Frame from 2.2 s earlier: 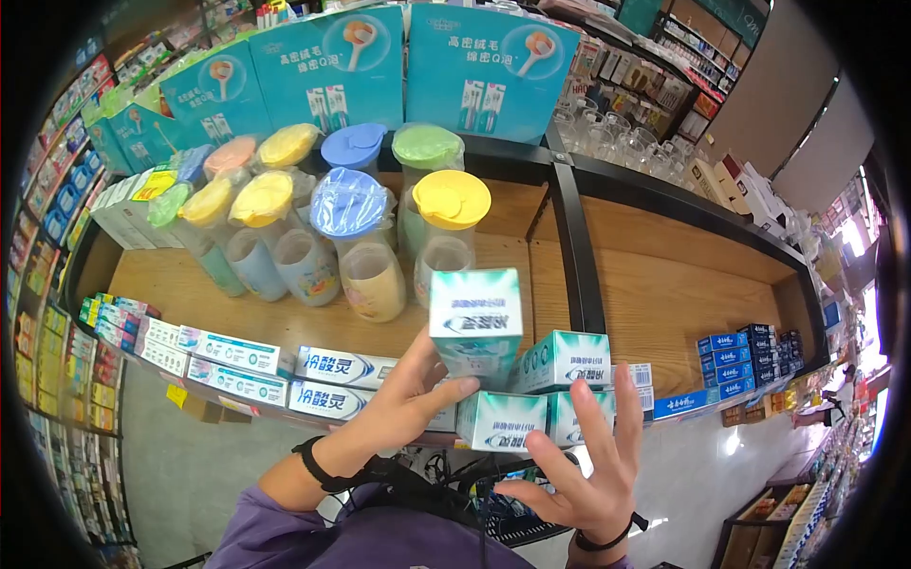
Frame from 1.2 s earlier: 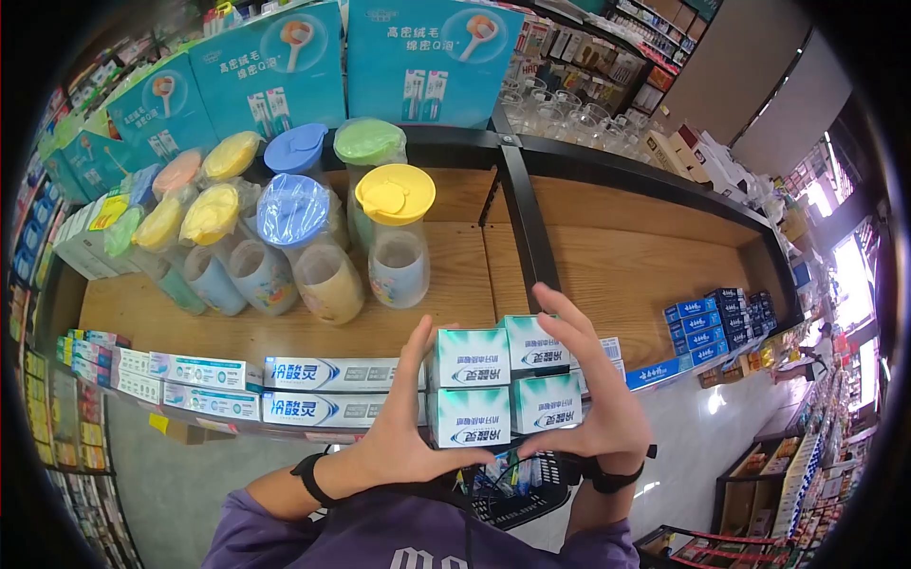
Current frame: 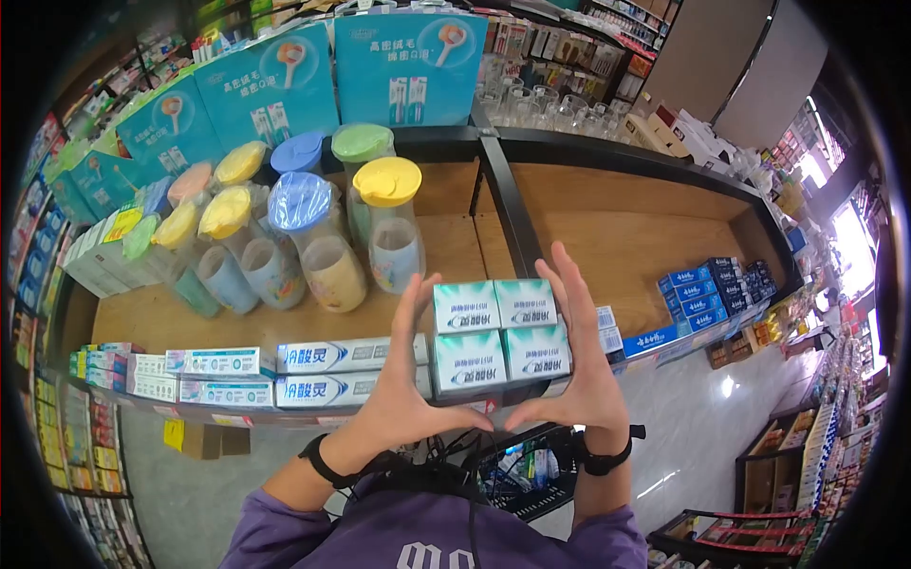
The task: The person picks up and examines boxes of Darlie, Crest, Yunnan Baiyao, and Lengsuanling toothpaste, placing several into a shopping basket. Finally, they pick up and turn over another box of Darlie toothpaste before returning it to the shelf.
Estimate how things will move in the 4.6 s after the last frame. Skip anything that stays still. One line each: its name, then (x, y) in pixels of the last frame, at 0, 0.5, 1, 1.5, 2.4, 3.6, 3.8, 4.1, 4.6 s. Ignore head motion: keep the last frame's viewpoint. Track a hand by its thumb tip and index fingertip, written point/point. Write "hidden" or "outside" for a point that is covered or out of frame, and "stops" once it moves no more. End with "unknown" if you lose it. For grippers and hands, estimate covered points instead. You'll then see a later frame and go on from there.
green and yellow Darlie toothpaste box: hidden hidden (528, 481) (528, 481) (534, 460) (450, 523) (421, 540) outside outside
left hand: (489, 429)/(413, 276) (322, 478)/(332, 442) (349, 527)/(357, 518) (358, 526)/(363, 526) (489, 527)/(492, 535) unknown
right hand: (504, 432)/(557, 264) (631, 436)/(622, 402) (599, 524)/(593, 518) (540, 549)/(538, 546) (521, 484)/(522, 481) unknown

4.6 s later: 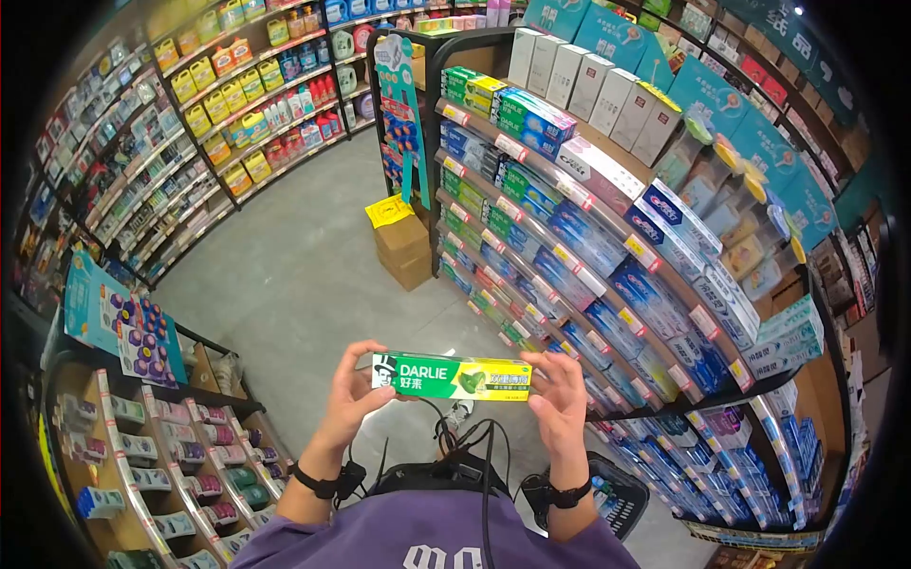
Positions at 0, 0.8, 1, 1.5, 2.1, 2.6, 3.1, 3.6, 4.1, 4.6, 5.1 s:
green and yellow Darlie toothpaste box: (453, 377) (510, 265) (492, 258) (493, 229) (437, 172) (422, 165) (420, 146) (409, 140) (421, 138) (457, 105) (526, 84)
left hand: (393, 391)/(383, 348) (464, 231)/(457, 236) (448, 230)/(444, 249) (449, 200)/(455, 201) (405, 134)/(397, 161) (372, 152)/(386, 152) (374, 136)/(395, 129) (379, 134)/(392, 120) (389, 128)/(405, 121) (419, 81)/(435, 97) (467, 63)/(474, 61)
right hand: (533, 397)/(539, 363) (575, 274)/(564, 258) (558, 242)/(538, 250) (551, 225)/(533, 225) (473, 169)/(473, 183) (457, 164)/(449, 161) (435, 140)/(451, 147) (414, 145)/(450, 130) (426, 150)/(449, 134) (477, 119)/(491, 105) (545, 88)/(555, 89)

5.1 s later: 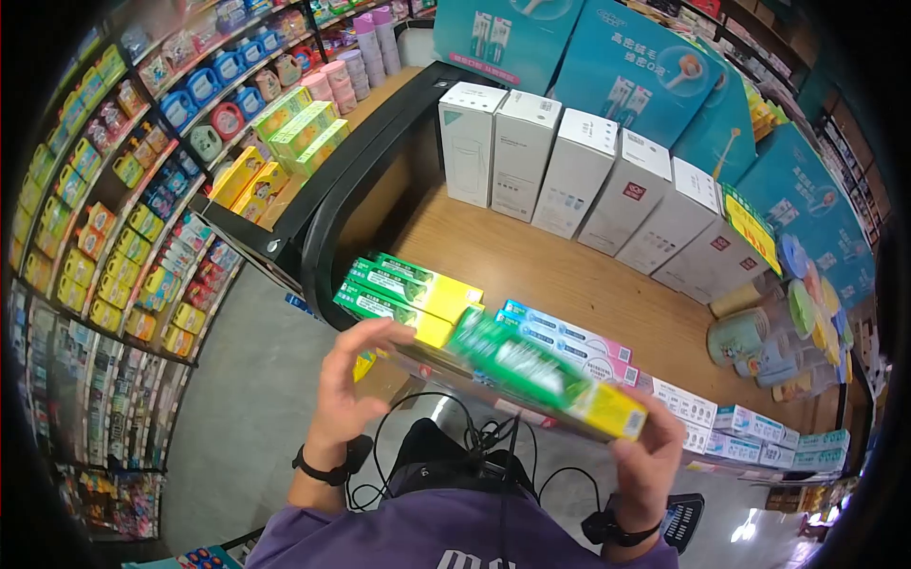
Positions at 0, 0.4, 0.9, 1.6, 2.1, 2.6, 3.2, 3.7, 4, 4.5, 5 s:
green and yellow Darlie toothpaste box: (547, 376) (523, 253) (426, 260) (417, 264) (422, 270) stops
black shopping basket: (679, 522) (679, 522) (679, 522) (679, 522) (679, 522) (679, 522) (679, 522) (679, 522) (679, 522) (647, 536) (595, 539)
left hand: (399, 413)/(396, 326) (415, 348)/(425, 301) (410, 350)/(423, 302) (413, 349)/(424, 297) (412, 364)/(411, 315) (420, 446)/(426, 433) outside/(584, 566) (608, 568)/(605, 566) outside/(632, 566) outside outside
right hand: (613, 450)/(620, 390) (590, 308)/(592, 269) (472, 286)/(468, 268) (468, 284)/(455, 264) (522, 294)/(513, 247) (738, 543)/(749, 501) outside (608, 561)/(612, 559) (618, 542)/(633, 538) (601, 543)/(613, 539) (551, 536)/(566, 533)

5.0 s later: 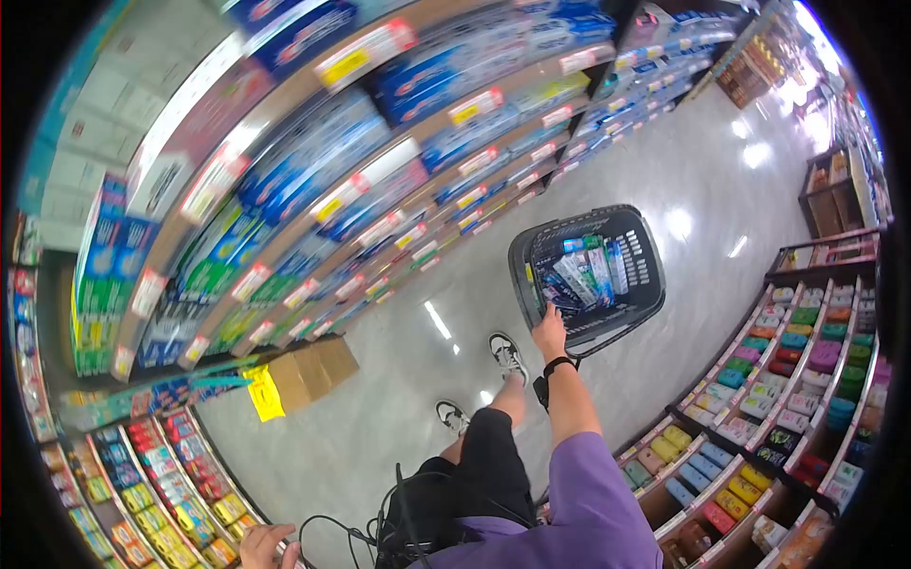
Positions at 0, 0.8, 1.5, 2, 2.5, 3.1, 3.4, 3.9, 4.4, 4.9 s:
black shopping basket: (587, 277) (469, 303) stops
blue and white Crest toothpaste box: (601, 273) (601, 273) (499, 327) (501, 328) (473, 388) outside outside (728, 558) (746, 535) (818, 492)
left hand: (291, 545)/(289, 532) (300, 518)/(299, 508) (319, 470)/(321, 470) (325, 464)/(326, 463) (264, 502)/(258, 484) outside/(380, 552) outside outside outside/(709, 549) unknown
right hand: (539, 325)/(550, 304) (491, 367)/(493, 359) (490, 333)/(503, 336) (490, 337)/(496, 339) (464, 422)/(472, 392) outside/(471, 553) outside/(681, 531) (759, 534)/(765, 496) (759, 530)/(790, 469) (816, 502)/(852, 394)

